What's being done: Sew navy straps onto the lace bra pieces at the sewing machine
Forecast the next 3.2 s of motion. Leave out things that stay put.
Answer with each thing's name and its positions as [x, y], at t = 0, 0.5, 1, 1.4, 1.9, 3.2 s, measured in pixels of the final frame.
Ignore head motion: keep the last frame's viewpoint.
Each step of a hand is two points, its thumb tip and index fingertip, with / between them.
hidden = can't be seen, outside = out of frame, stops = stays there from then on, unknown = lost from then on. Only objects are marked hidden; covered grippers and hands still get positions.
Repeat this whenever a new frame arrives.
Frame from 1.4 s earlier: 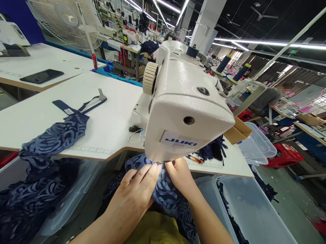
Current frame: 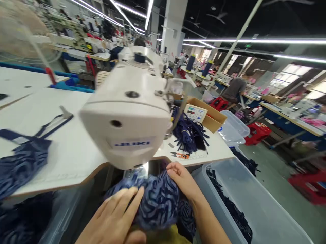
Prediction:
navy lace bra: [155, 200] [156, 202] [156, 205] [141, 207] [140, 208] [137, 204]
navy strap with slider: hidden hidden [197, 142] [161, 163] [157, 161] [145, 167]
right hand: [168, 172]/[166, 171] [192, 144]/[187, 145] [198, 135]/[198, 140] [161, 158]/[149, 166] [147, 171]/[146, 167] [145, 160]/[144, 158]

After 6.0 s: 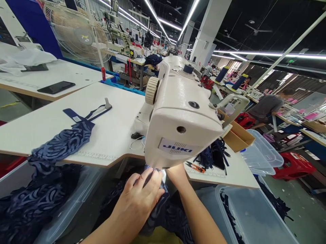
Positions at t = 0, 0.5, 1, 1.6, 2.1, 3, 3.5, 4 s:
navy lace bra: [162, 207] [160, 207] [160, 208] [164, 229] [157, 204] [164, 203] [163, 197] [167, 196]
left hand: [162, 186]/[165, 174] [160, 187]/[163, 175] [158, 187]/[164, 176] [158, 215]/[156, 226] [145, 193]/[159, 181] [160, 188]/[165, 175] [156, 188]/[161, 178] [171, 208]/[164, 177]
right hand: [163, 157]/[158, 153] [162, 156]/[158, 150] [168, 159]/[163, 158] [167, 206]/[163, 210] [162, 176]/[157, 175] [168, 169]/[168, 171] [186, 177]/[188, 179] [194, 180]/[197, 188]

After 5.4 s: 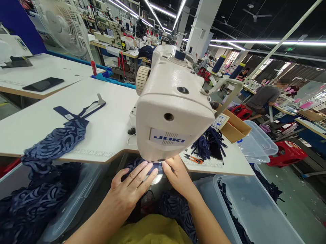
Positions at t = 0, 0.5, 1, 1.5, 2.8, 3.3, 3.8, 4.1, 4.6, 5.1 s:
navy lace bra: [160, 190] [161, 191] [160, 192] [161, 193] hidden [167, 206] [179, 193] [167, 196] [149, 213] [152, 208]
navy strap with slider: hidden hidden hidden hidden hidden hidden [58, 201] [36, 169] [153, 182] [155, 182]

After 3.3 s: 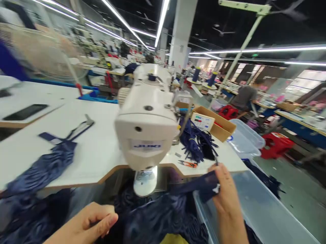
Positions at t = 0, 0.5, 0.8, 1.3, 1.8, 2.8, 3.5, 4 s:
navy lace bra: [160, 213] [172, 198] [159, 204] [143, 224] [145, 218] [148, 218] [152, 215] [154, 214]
navy strap with slider: hidden [46, 233] [22, 201] [145, 193] [147, 191] [150, 194] [154, 198] [153, 200]
left hand: [106, 226]/[89, 241] outside [1, 203]/outside [142, 197]/[143, 196] [141, 201]/[144, 195] [143, 208]/[146, 198] [146, 212]/[151, 206] [146, 206]/[149, 196]
right hand: [216, 167]/[213, 172] [223, 158]/[222, 160] [204, 165]/[205, 163] [152, 196]/[149, 194] [154, 192]/[150, 191] [155, 196]/[148, 186] [157, 194]/[155, 188] [161, 201]/[162, 208]

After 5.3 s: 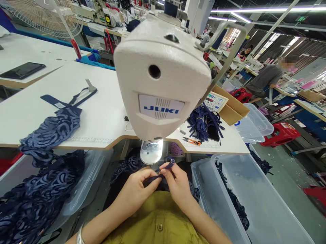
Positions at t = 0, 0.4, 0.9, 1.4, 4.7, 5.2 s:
navy lace bra: [143, 173] [138, 171] [136, 169] [151, 170] [143, 181] [128, 170]
navy strap with slider: [163, 172] [172, 173] [173, 178] [163, 148] [171, 174] [188, 167]
left hand: [159, 179]/[159, 181] [155, 181]/[159, 180] [156, 183]/[160, 179] [144, 165]/[151, 154] [149, 171]/[142, 158] [120, 166]/[117, 161]
right hand: [164, 169]/[160, 170] [161, 179]/[162, 179] [159, 182]/[164, 183] [157, 153]/[160, 152] [168, 177]/[166, 177] [189, 172]/[189, 179]

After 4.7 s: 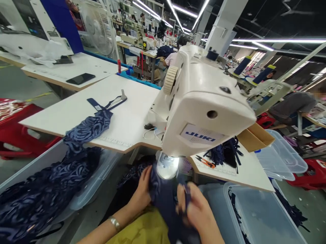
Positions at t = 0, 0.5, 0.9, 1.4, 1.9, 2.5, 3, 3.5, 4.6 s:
navy lace bra: [163, 197] [145, 179] [134, 172] [120, 173] stops
navy strap with slider: [186, 195] [203, 191] hidden hidden hidden hidden hidden hidden hidden
navy lace bra: hidden hidden [181, 204] [187, 206] [169, 201] [176, 187] [174, 184] stops
left hand: [158, 185]/[155, 169] [132, 172]/[130, 165] [137, 188]/[135, 184] [170, 177]/[173, 179] [167, 201]/[170, 193] [168, 183]/[176, 174] [166, 177]/[177, 166] [167, 175]/[175, 164] [166, 176]/[170, 164]
right hand: [184, 198]/[180, 197] [204, 197]/[202, 205] [179, 191]/[180, 196] [206, 212]/[197, 208] [162, 211]/[160, 196] [177, 169]/[180, 174] [180, 162]/[174, 159] [179, 160]/[175, 162] [181, 162]/[180, 158]

